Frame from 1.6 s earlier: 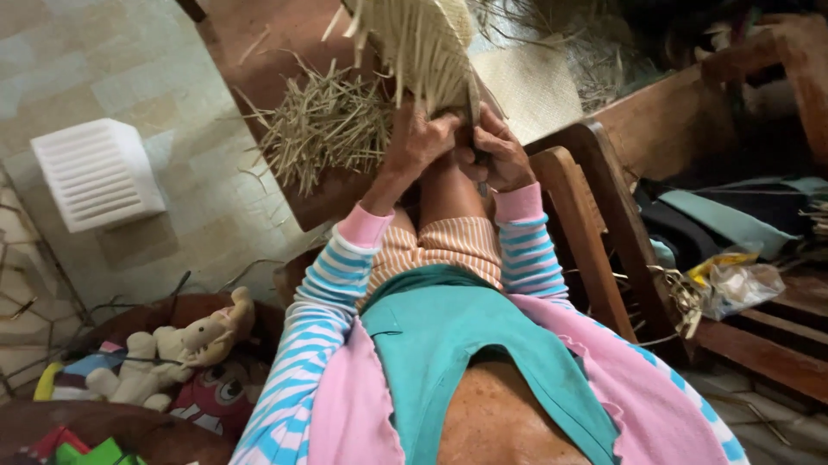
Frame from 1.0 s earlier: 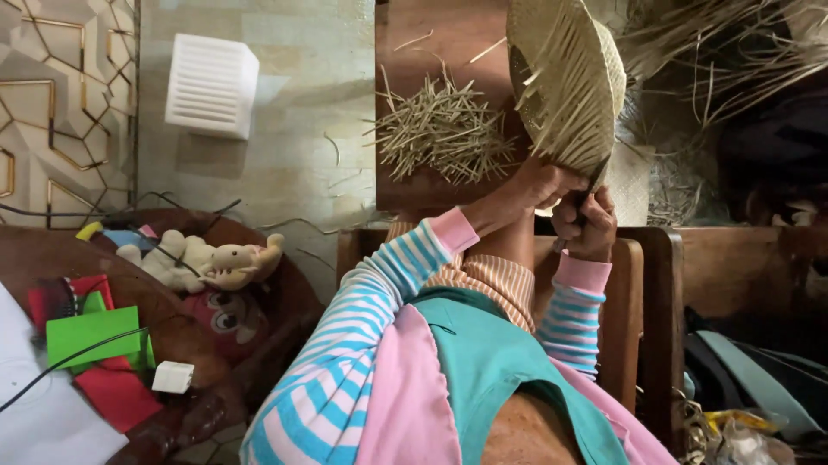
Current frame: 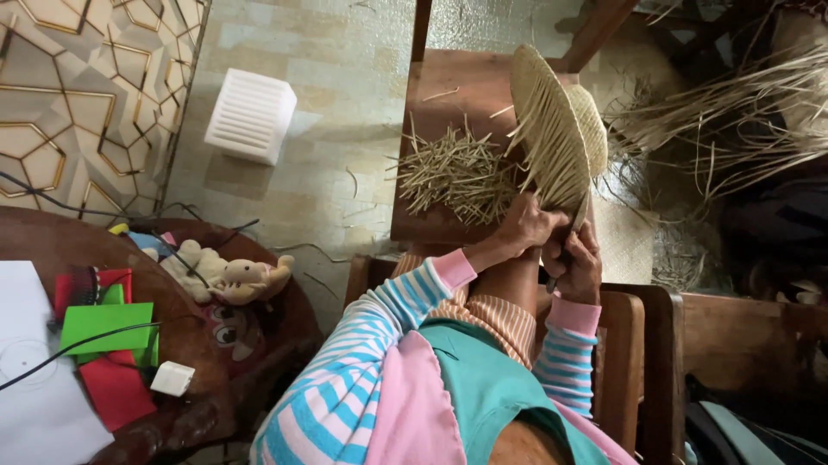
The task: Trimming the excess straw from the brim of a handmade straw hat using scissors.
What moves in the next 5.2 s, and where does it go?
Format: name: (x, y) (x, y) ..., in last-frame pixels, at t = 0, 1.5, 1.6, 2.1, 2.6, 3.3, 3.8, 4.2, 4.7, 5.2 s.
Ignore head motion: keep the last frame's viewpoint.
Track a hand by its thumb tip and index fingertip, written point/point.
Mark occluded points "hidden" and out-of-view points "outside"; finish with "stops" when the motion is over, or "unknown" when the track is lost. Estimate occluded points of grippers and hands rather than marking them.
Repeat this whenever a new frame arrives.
woven straw hat: (559, 129) (563, 138) (566, 136) (569, 140) (579, 147) (577, 152) (574, 151) (581, 152) (597, 155) (580, 154)
dark metal scissors: (573, 230) (574, 223) (577, 225) (579, 233) (597, 244) (582, 244) (578, 241) (584, 233) (593, 231) (595, 243)
left hand: (569, 213)/(549, 225) (514, 159)/(500, 170) (512, 147)/(511, 149) (571, 181)/(574, 199) (573, 219)/(564, 226) (574, 230)/(569, 236) (563, 226)/(565, 225) (531, 196)/(531, 220) (589, 165)/(592, 174) (533, 199)/(569, 213)
right hand: (572, 236)/(568, 224) (569, 234)/(568, 217) (573, 235)/(574, 218) (580, 238)/(578, 224) (598, 250)/(597, 217) (582, 242)/(577, 219) (577, 238)/(571, 225) (579, 237)/(578, 220) (588, 240)/(585, 220) (598, 242)/(592, 226)

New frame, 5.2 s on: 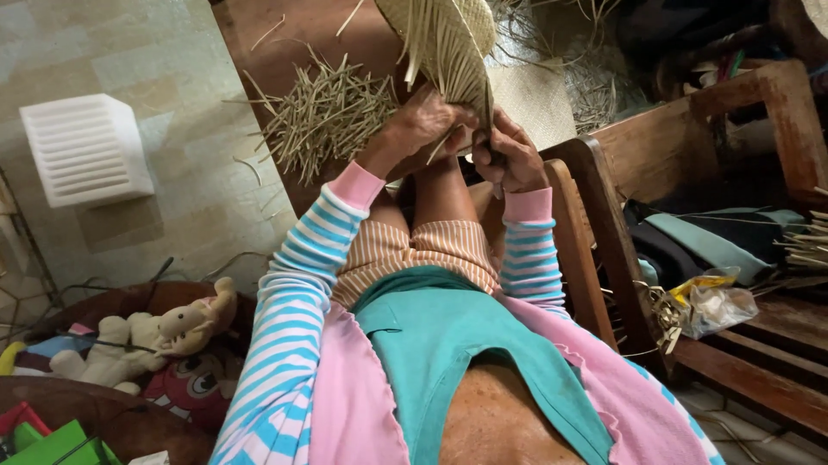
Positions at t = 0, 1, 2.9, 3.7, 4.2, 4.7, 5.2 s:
woven straw hat: (442, 39) (443, 45) (445, 46) (444, 51) (450, 49) (448, 46) (456, 50)
left hand: (426, 108)/(466, 106) (476, 125)/(477, 121) (434, 69)/(478, 104) (445, 90)/(484, 117) (468, 138)/(457, 151) (459, 62)/(467, 108) (432, 75)/(475, 95)

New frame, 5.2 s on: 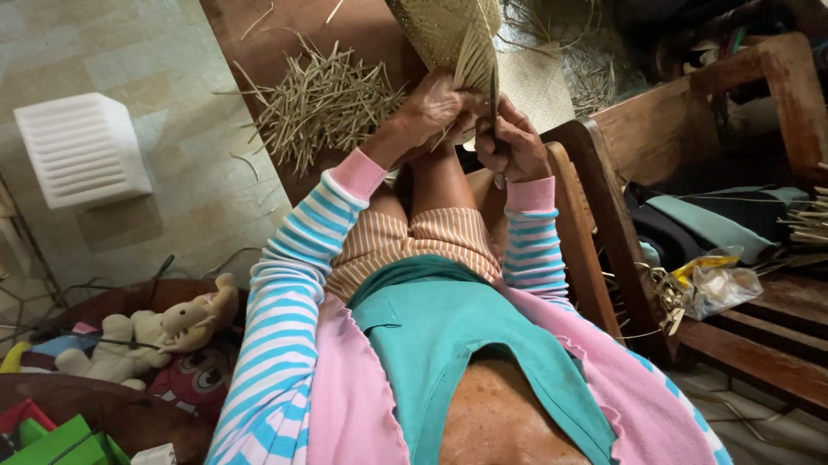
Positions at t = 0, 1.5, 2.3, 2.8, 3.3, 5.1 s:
left hand: (426, 64)/(471, 83) (461, 77)/(480, 110) (412, 91)/(434, 84) (484, 82)/(477, 85) (468, 75)/(485, 96) (478, 84)/(470, 96)

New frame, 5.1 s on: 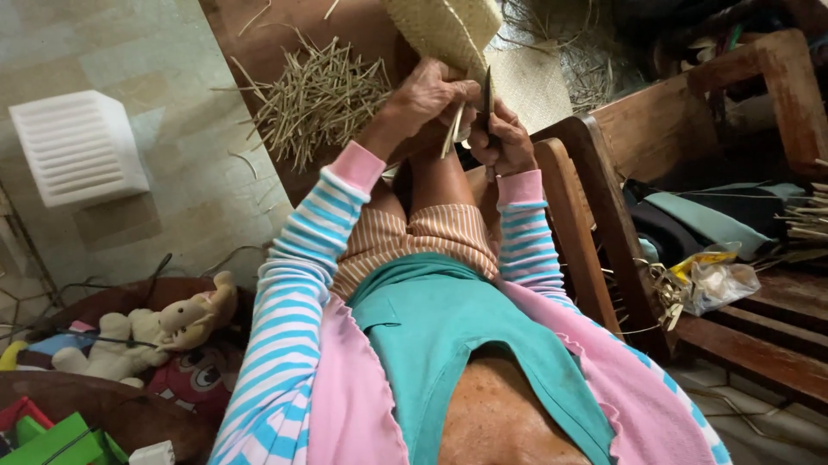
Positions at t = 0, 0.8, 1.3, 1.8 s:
woven straw hat: (446, 28) (485, 35) (494, 43) (541, 58)
dark metal scissors: (488, 111) (501, 119) (505, 118) (560, 118)
left hand: (480, 83)/(473, 95) (480, 98)/(480, 106) (489, 107)/(483, 112) (414, 32)/outside
right hand: (492, 123)/(474, 94) (498, 114)/(489, 93) (503, 116)/(491, 102) (556, 105)/(566, 99)

